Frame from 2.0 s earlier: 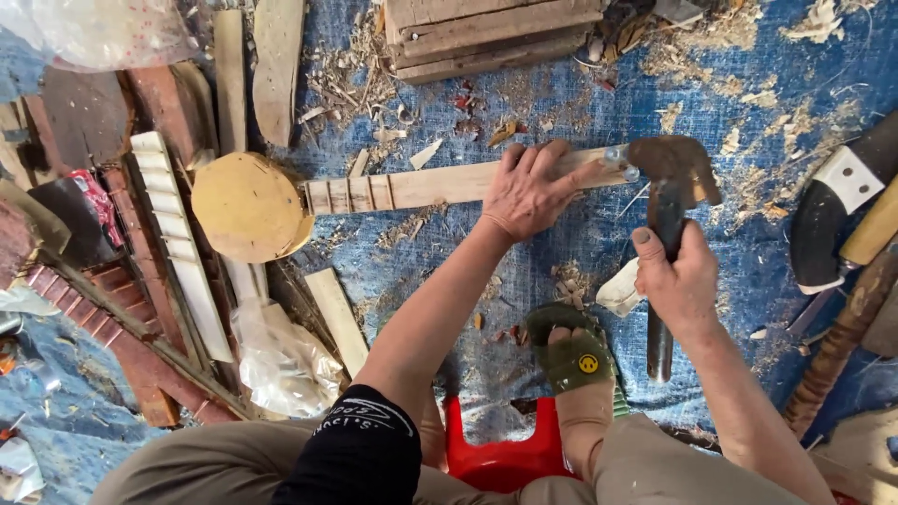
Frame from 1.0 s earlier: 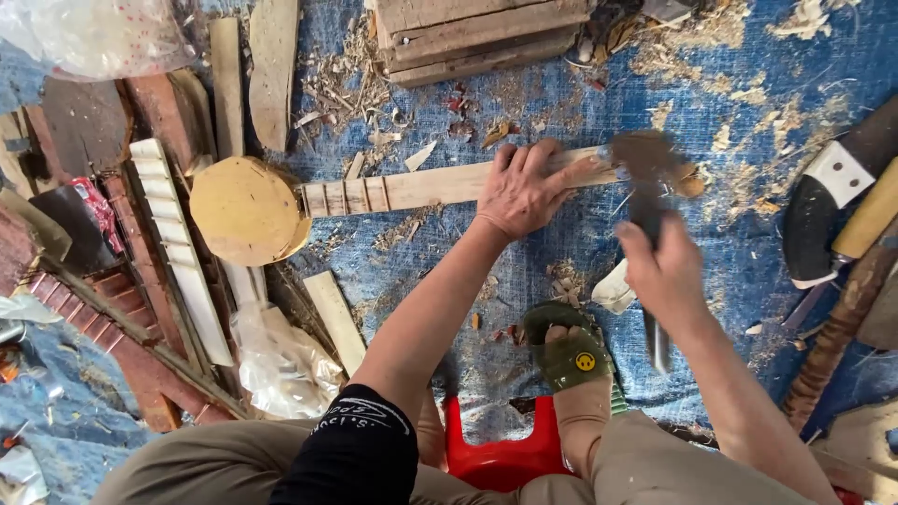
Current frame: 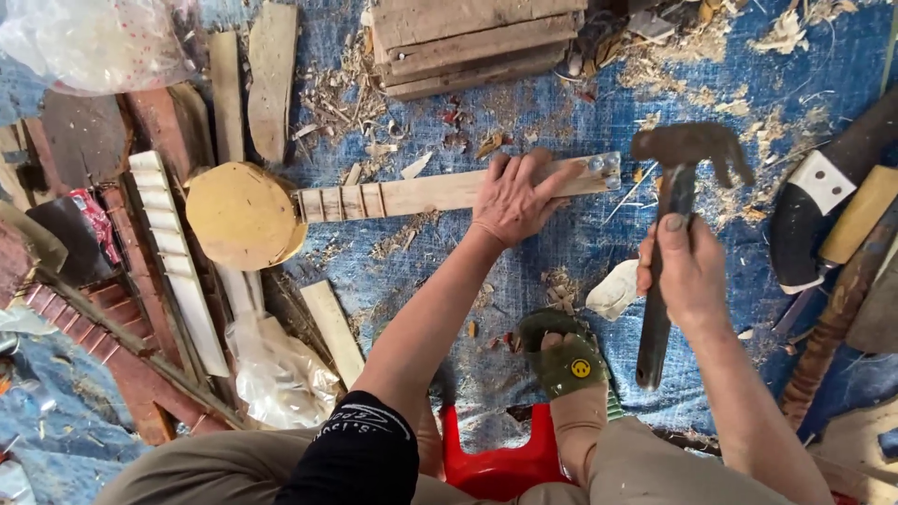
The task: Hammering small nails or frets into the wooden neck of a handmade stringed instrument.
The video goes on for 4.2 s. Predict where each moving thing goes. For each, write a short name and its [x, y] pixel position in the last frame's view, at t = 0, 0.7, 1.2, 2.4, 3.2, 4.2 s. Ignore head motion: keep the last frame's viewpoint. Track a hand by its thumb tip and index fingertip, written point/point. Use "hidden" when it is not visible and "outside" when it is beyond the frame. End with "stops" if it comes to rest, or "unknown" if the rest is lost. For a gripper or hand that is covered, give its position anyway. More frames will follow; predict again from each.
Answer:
metal claw hammer: [673, 219] [642, 215] [649, 229] [640, 217] [651, 232] [633, 222]
right hand: [671, 212]/[651, 234] [639, 203]/[625, 226] [652, 222]/[627, 246] [633, 212]/[627, 236] [651, 229]/[636, 251] [631, 214]/[627, 238]

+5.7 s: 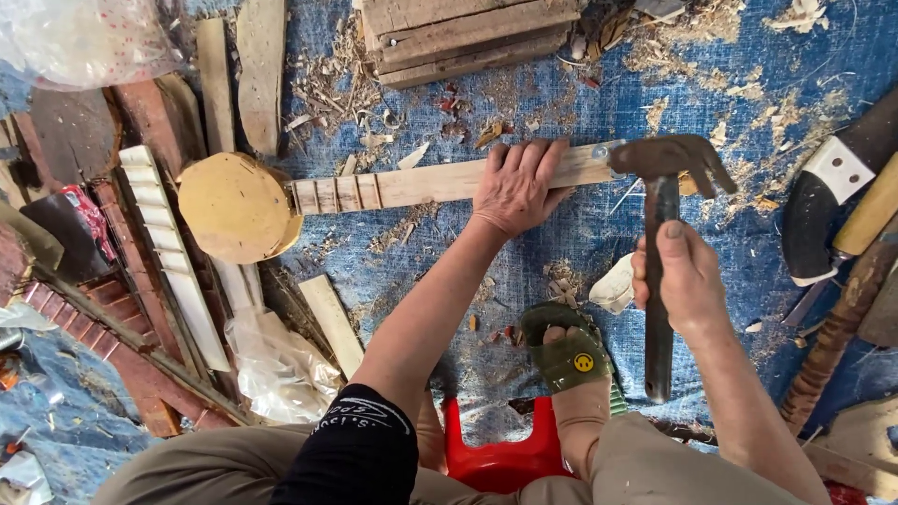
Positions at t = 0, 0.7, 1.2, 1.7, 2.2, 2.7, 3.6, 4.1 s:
metal claw hammer: [661, 227] [634, 233] [661, 229] [665, 226] [664, 226] [637, 219] [657, 222] [647, 211]
left hand: [568, 189]/[565, 139] [569, 190]/[563, 139] [574, 185]/[562, 138] [565, 182]/[583, 155] [568, 180]/[589, 160] [571, 184]/[590, 157] [581, 188]/[566, 126] [579, 188]/[561, 138]
right hand: [668, 218]/[641, 245] [655, 202]/[611, 237] [682, 196]/[639, 234] [675, 217]/[643, 245] [669, 228]/[645, 237] [629, 198]/[620, 212] [664, 210]/[640, 246] [662, 196]/[630, 231]

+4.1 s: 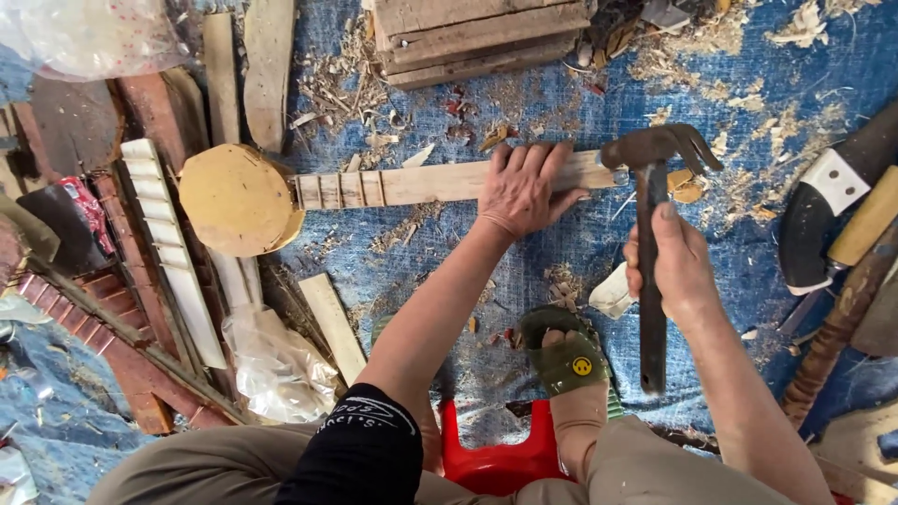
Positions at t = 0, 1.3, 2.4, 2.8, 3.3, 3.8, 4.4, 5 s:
metal claw hammer: [651, 219] [652, 229] [651, 231] [653, 233] [651, 221] [676, 228] [683, 235] [664, 229]
left hand: [583, 194]/[567, 144] [587, 166]/[561, 154] [591, 166]/[556, 157] [590, 169]/[554, 159] [590, 167]/[554, 160] [589, 165]/[558, 157] [600, 166]/[578, 151] [597, 165]/[575, 153]
right hand: [666, 204]/[633, 237] [658, 217]/[630, 249] [656, 219]/[631, 249] [657, 224]/[635, 248] [653, 213]/[634, 242] [676, 230]/[661, 243] [681, 234]/[667, 240] [664, 220]/[644, 247]

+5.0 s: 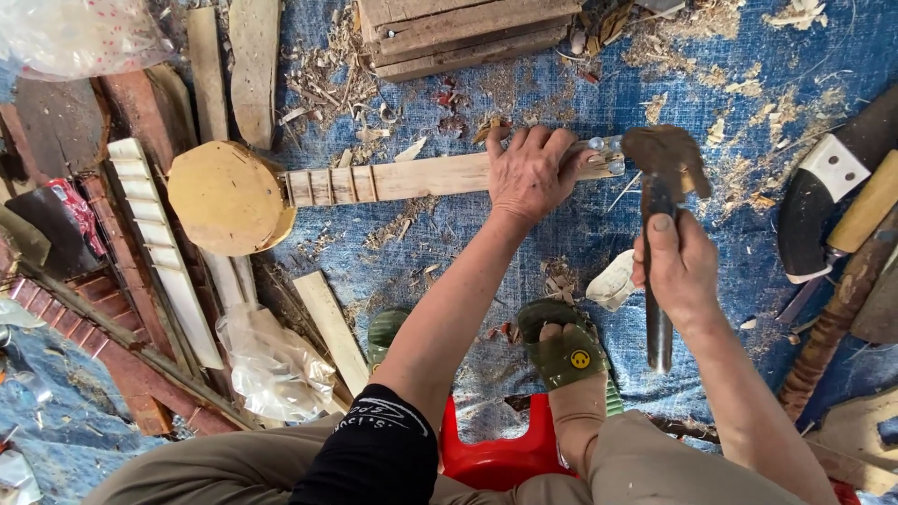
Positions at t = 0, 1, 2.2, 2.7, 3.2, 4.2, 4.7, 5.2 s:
metal claw hammer: [661, 219] [644, 195] [674, 182] [665, 194] [645, 201] [637, 204] [643, 214] [648, 217]
left hand: [592, 155]/[568, 143] [588, 147]/[565, 148] [589, 158]/[566, 152] [587, 158]/[563, 150] [583, 156]/[561, 148] [604, 182]/[576, 137] [598, 184]/[596, 126] [594, 156]/[585, 136]
right hand: [660, 210]/[641, 238] [646, 175]/[629, 224] [683, 168]/[653, 214] [678, 174]/[643, 217] [662, 181]/[627, 224] [656, 187]/[624, 231] [656, 204]/[626, 237] [663, 209]/[630, 238]

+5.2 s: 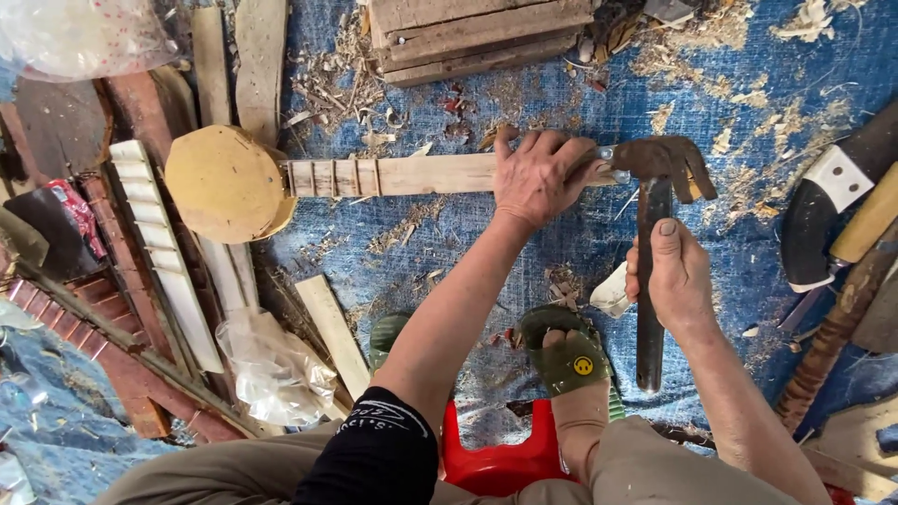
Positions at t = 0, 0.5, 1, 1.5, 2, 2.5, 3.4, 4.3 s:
metal claw hammer: [654, 227] [661, 224] [673, 223] [662, 225] [687, 229] [728, 219] [754, 216] [754, 216]
left hand: [599, 165]/[591, 144] [596, 160]/[587, 147] [600, 159]/[585, 147] [603, 179]/[605, 137] [597, 158]/[593, 149] [588, 161]/[588, 149] [402, 387]/[419, 289] [454, 455]/[458, 377]
right hand: [669, 219]/[635, 247] [664, 228]/[636, 253] [678, 230]/[631, 274] [681, 217]/[642, 245] [690, 238]/[638, 272] [691, 225]/[723, 232] [692, 451]/[671, 403] outside

